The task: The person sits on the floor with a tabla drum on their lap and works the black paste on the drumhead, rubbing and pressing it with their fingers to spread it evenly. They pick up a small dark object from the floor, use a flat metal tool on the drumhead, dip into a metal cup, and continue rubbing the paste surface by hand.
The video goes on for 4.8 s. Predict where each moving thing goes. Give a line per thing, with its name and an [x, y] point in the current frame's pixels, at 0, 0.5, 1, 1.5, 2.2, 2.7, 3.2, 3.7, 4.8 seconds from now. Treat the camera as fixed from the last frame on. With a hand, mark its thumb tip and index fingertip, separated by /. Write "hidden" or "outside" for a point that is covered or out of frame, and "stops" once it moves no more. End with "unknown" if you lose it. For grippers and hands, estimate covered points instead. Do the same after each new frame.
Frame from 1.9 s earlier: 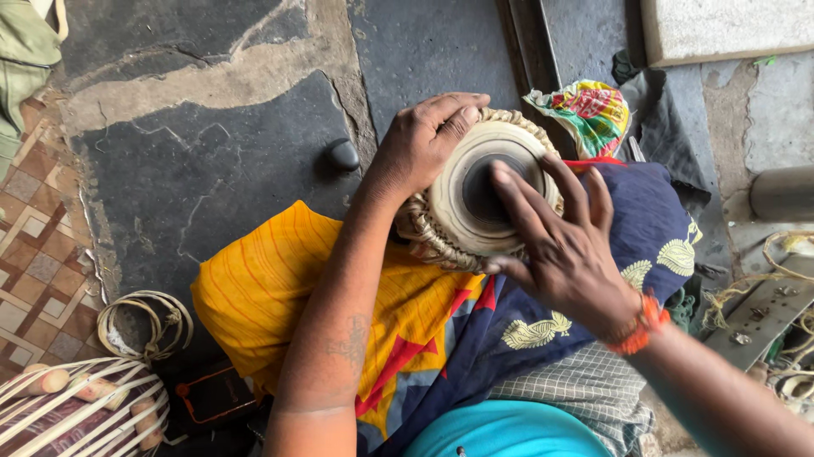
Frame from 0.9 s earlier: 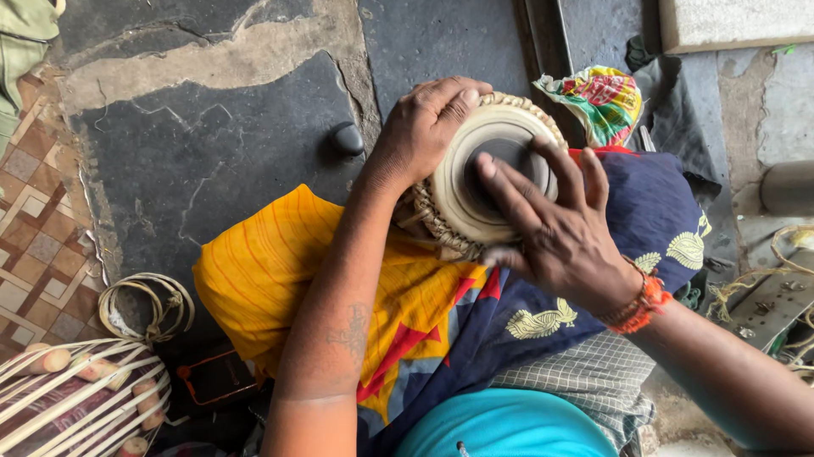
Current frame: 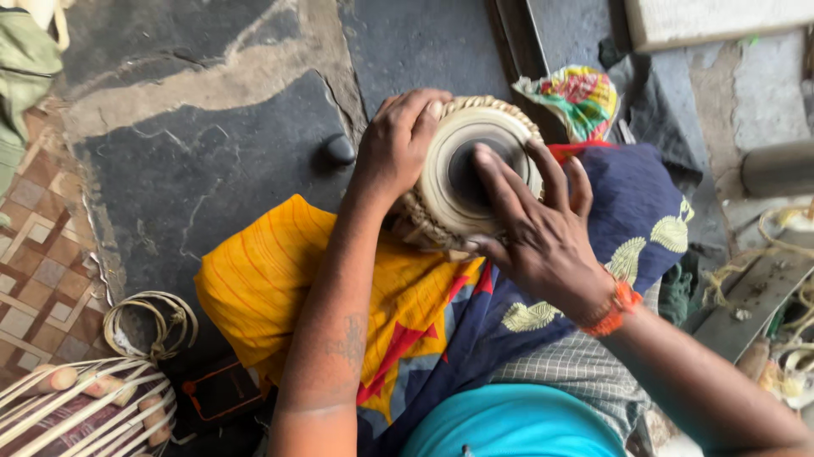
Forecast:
left hand: [435, 103]/[443, 98] [471, 100]/[476, 89] [463, 99]/[470, 101] [456, 101]/[455, 88] [452, 106]/[464, 99] [453, 97]/[458, 71] [456, 108]/[467, 93] [442, 104]/[448, 89] [462, 115]/[468, 97]
right hand: [464, 256]/[483, 167] [501, 258]/[504, 181] [476, 274]/[496, 179] [490, 266]/[494, 182] [470, 291]/[490, 186] [496, 271]/[499, 182] [471, 253]/[483, 166] [466, 258]/[489, 164] [484, 297]/[495, 189]

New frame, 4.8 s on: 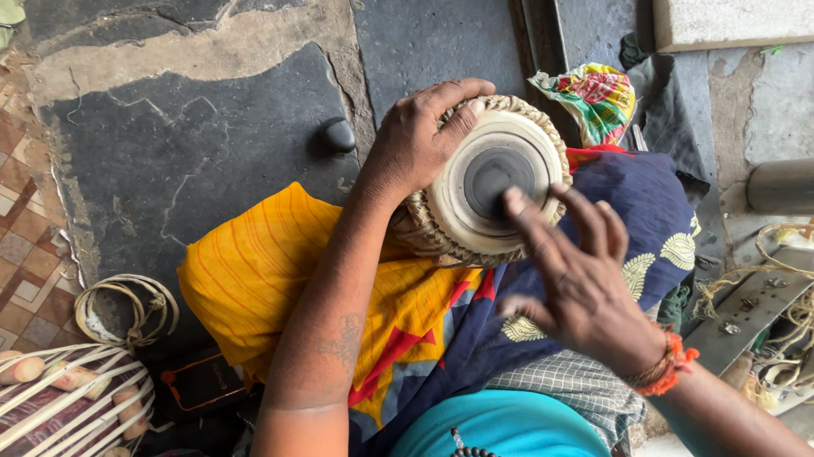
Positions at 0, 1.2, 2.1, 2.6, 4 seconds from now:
left hand: [479, 106]/[486, 86] [471, 89]/[484, 78] [461, 89]/[474, 79] [466, 94]/[463, 56] [475, 95]/[487, 89]
right hand: [490, 307]/[511, 192] [499, 293]/[504, 192] [472, 264]/[507, 162] [499, 281]/[511, 182] [491, 308]/[487, 206]

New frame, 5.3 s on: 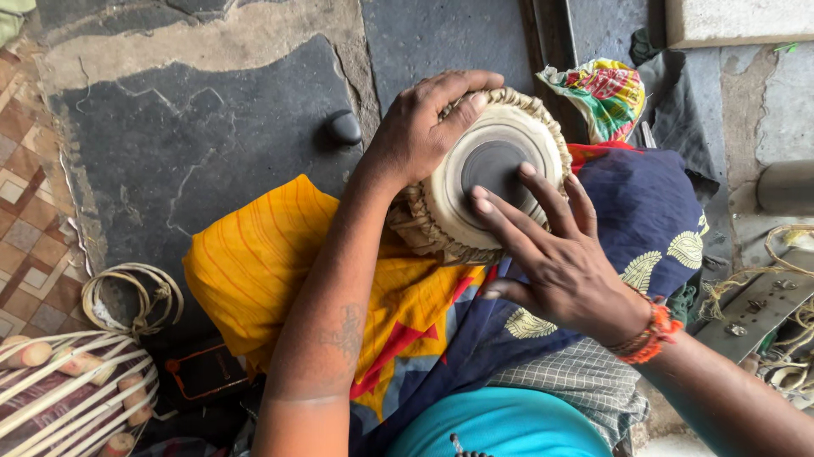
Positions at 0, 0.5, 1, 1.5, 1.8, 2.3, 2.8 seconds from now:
small tabla drum with black center: [493, 175] [488, 169] [493, 171] [491, 170] [474, 160] [476, 176] [451, 178]
left hand: [480, 99]/[493, 79] [466, 98]/[479, 78] [481, 96]/[489, 75] [475, 96]/[483, 76] [442, 87]/[432, 76] [448, 94]/[458, 82] [424, 95]/[428, 88]
right hand: [485, 291]/[486, 196] [455, 272]/[481, 172] [495, 285]/[509, 186] [467, 283]/[498, 183] [474, 242]/[503, 144] [549, 270]/[585, 190] unknown

